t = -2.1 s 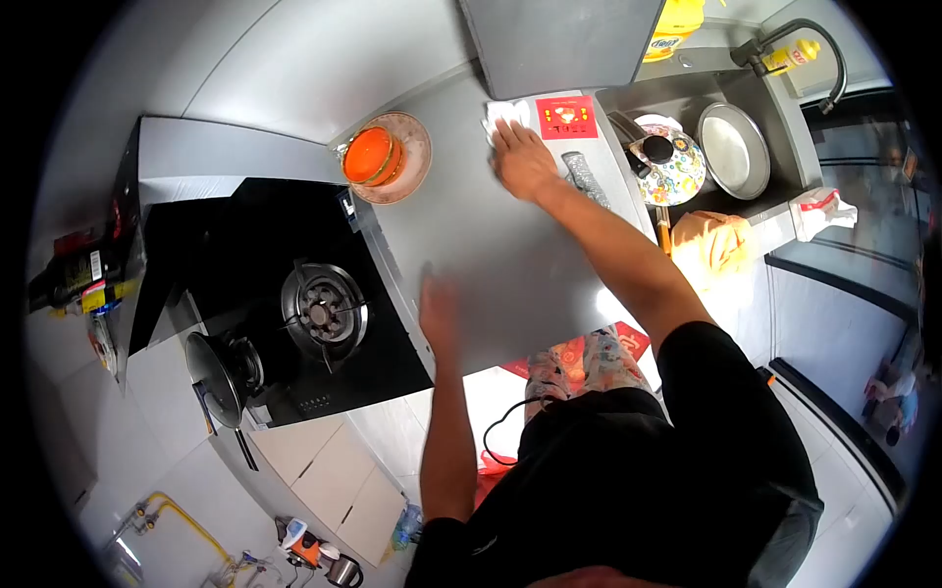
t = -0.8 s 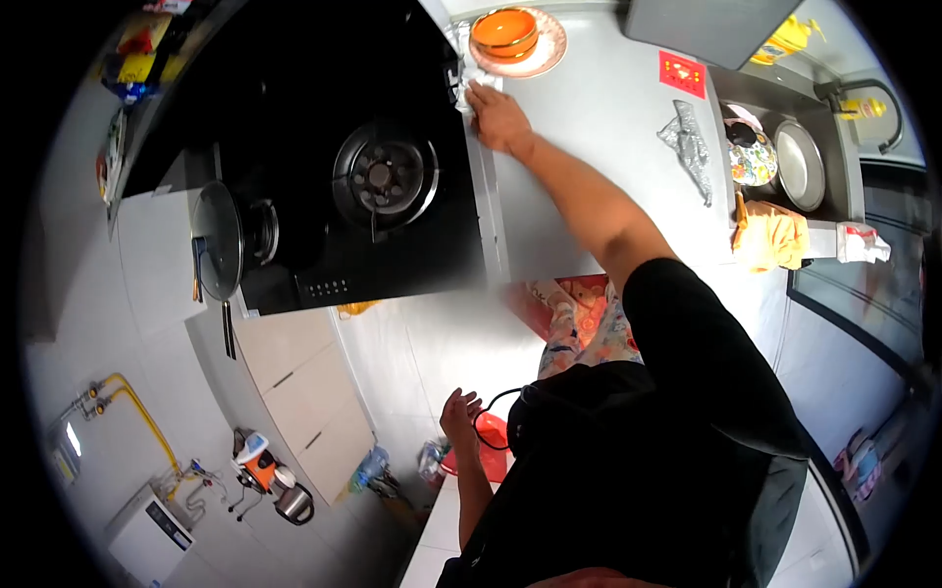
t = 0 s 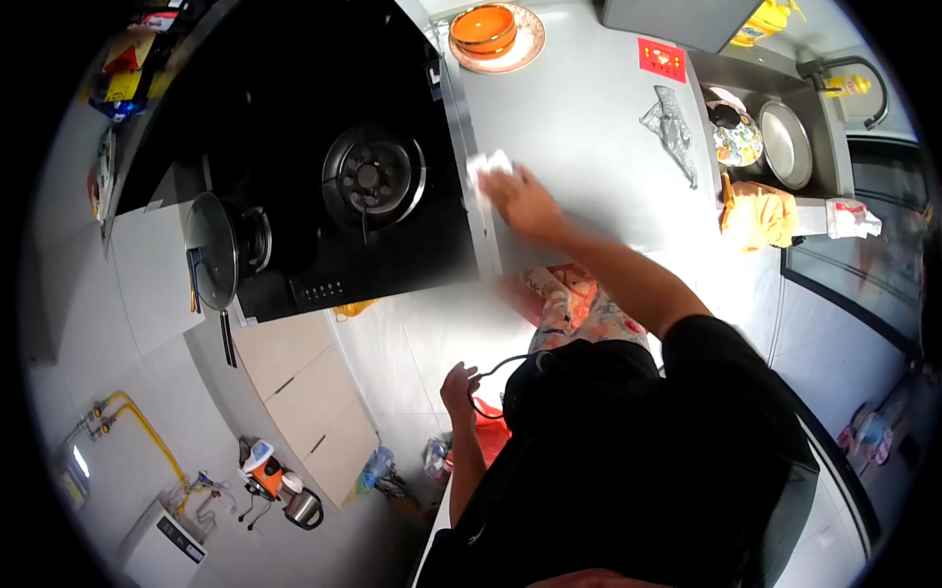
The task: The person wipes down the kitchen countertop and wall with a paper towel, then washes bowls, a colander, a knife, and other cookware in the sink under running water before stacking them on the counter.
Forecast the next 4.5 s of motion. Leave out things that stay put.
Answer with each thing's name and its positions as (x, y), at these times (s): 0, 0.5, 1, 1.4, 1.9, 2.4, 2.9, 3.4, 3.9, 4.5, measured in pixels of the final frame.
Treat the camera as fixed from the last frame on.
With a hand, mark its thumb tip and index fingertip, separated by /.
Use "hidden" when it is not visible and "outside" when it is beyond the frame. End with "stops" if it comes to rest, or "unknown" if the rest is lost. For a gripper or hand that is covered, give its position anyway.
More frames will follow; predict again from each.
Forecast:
white paper towel: (490, 169) (491, 153) (559, 77) (597, 185) (650, 218) (691, 205) (694, 95) (692, 212) (683, 233) (710, 241)
silver mesh dishcloth: (671, 131) (671, 131) (671, 131) (671, 131) (671, 131) (666, 118) (570, 148) (552, 175) (542, 191) (553, 204)
left hand: (460, 371)/(463, 363) (463, 383)/(467, 376) (454, 387)/(456, 380) (453, 369)/(456, 366) (453, 330)/(454, 322) (690, 142)/(704, 117) (607, 160)/(605, 148) (594, 203)/(589, 193) (577, 230)/(569, 215) (597, 245)/(586, 234)
right hand: (502, 204)/(485, 181) (499, 186)/(488, 164) (534, 98)/(546, 78) (592, 217)/(602, 187) (629, 250)/(644, 221) (672, 228)/(692, 204) (673, 110)/(690, 91) (669, 241)/(681, 210) (671, 258)/(682, 231) (701, 263)/(707, 240)

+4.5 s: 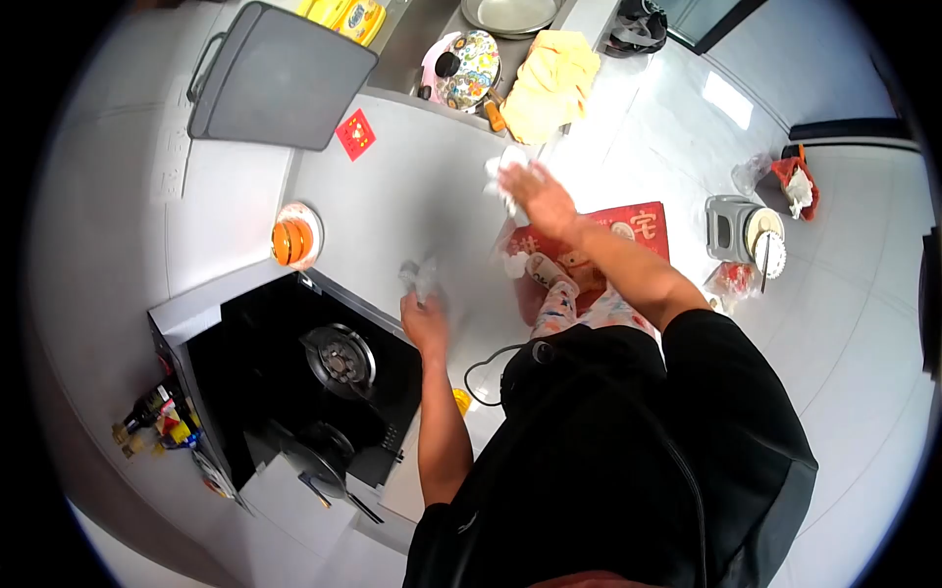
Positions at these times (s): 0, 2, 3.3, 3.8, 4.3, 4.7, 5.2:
white paper towel: (508, 175) (664, 201) hidden hidden hidden hidden hidden
silver mesh dishcloth: (421, 278) (439, 249) (473, 244) (447, 262) (438, 203) (430, 189) (436, 180)
left hand: (431, 292)/(423, 291) (457, 260)/(455, 264) (498, 251)/(495, 251) (463, 268)/(466, 274) (440, 222)/(430, 219) (451, 198)/(430, 184) (461, 200)/(436, 200)
right hand: (525, 195)/(503, 178) (684, 198)/(668, 197) (743, 281)/(745, 283) (719, 205)/(714, 202) (624, 157)/(620, 153) (567, 75)/(559, 75) outside

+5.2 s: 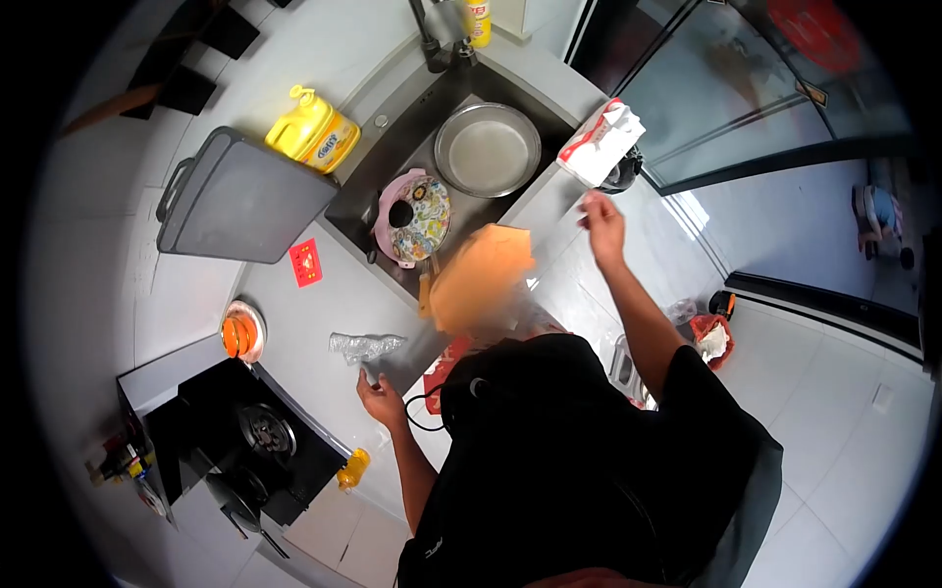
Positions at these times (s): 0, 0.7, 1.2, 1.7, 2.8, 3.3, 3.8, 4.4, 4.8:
red and white tissue pack: (601, 141) (617, 147) (604, 134) (577, 75) (569, 85) stops
left hand: (381, 377)/(362, 370) (383, 351)/(378, 338) (423, 350)/(422, 344) (445, 365)/(444, 361) (423, 378)/(425, 372) (424, 370)/(425, 364) (425, 359)/(426, 352) (439, 317)/(439, 313) (458, 319)/(462, 315)
right hand: (584, 199)/(582, 195) (603, 188)/(633, 183) (603, 143)/(618, 134) (602, 82)/(596, 69) (619, 160)/(629, 147) (608, 195)/(615, 178) (612, 206)/(616, 191) (520, 129)/(525, 116) (519, 138)/(531, 134)

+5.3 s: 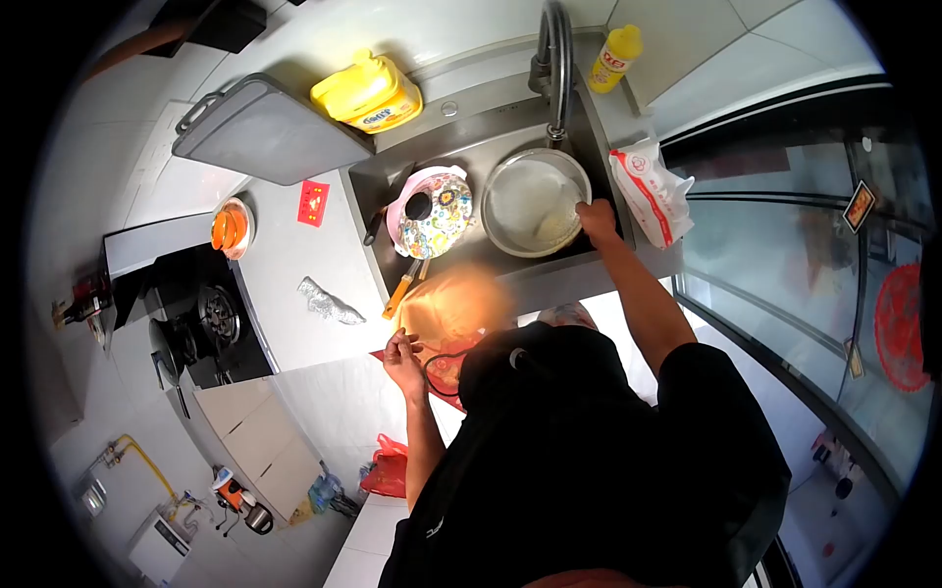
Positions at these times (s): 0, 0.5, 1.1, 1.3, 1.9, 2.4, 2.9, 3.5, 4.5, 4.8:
stainless steel basin: (536, 201) (522, 204) (481, 210) (476, 206) (496, 205) (503, 201) (527, 202) (533, 194) (531, 184) (531, 184)
left hand: (401, 336)/(403, 329) (430, 271)/(432, 263) (468, 226)/(474, 232) (488, 220)/(493, 224) (501, 260)/(501, 256) (488, 262)/(484, 258) (500, 251)/(501, 250) (510, 232)/(508, 234) (444, 261)/(443, 250) (410, 316)/(405, 306)
right hand: (579, 206)/(585, 212) (558, 238)/(561, 243) (511, 256)/(513, 261) (508, 254)/(511, 262) (548, 238)/(547, 241) (578, 195)/(586, 179) (561, 110)/(554, 88) (598, 229)/(606, 220) (556, 220)/(558, 213) (456, 303)/(447, 284)

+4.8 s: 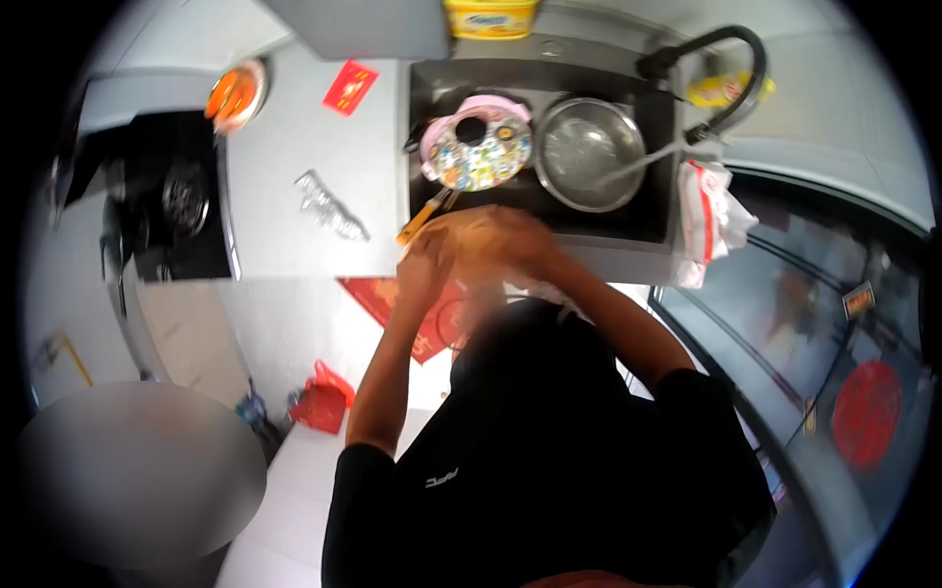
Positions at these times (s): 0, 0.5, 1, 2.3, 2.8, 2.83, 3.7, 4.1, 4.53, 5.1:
silver mesh dishcloth: (330, 207) (330, 207) (330, 207) (330, 207) (330, 207) (328, 207) (407, 171) (583, 176) (656, 177) (608, 164)
orange cloth: (471, 243) (527, 259) (709, 319) (675, 259) stops
left hand: (441, 248)/(438, 236) (478, 269)/(480, 259) (533, 270)/(534, 255) (547, 232)/(544, 223) (368, 268)/(369, 259) (361, 264)/(360, 255) (405, 164)/(410, 166) (612, 171)/(604, 156) (688, 165)/(679, 159) (640, 170)/(632, 168)
right hand: (494, 248)/(491, 225) (549, 281)/(547, 274) (722, 341)/(719, 337) (725, 181)/(726, 170) (688, 128)/(687, 125) (687, 138)/(687, 132) (689, 196)/(691, 184) (703, 102)/(709, 81) (709, 106)/(709, 92) (737, 147)/(746, 137)

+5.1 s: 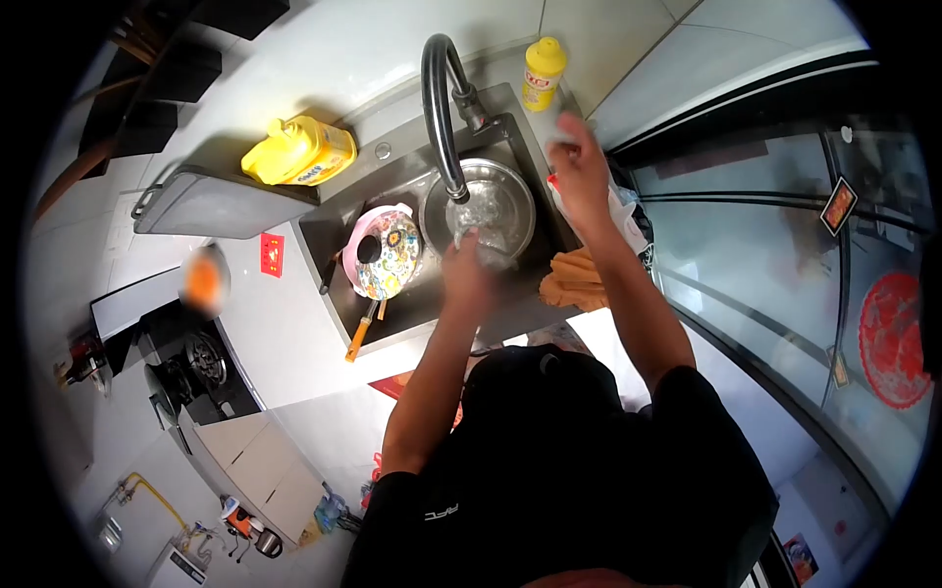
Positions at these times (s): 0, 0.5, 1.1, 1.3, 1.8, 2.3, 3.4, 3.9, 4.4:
silver mesh dishcloth: (480, 223) (466, 238) (393, 183) (325, 141) (326, 132) (354, 158) hidden hidden hidden
left hand: (475, 231)/(477, 229) (431, 235)/(448, 235) (288, 196)/(281, 175) (263, 169)/(254, 127) (269, 165)/(267, 122) (270, 172)/(259, 131) (470, 191)/(494, 194) (456, 198)/(481, 197) (476, 210)/(494, 207)
right hand: (550, 146)/(563, 123) (484, 253)/(481, 234) (369, 178)/(372, 175) (305, 129)/(302, 133) (307, 118)/(295, 124) (345, 150)/(332, 154) (484, 208)/(479, 202) (473, 207)/(465, 197) (480, 196)/(473, 197)

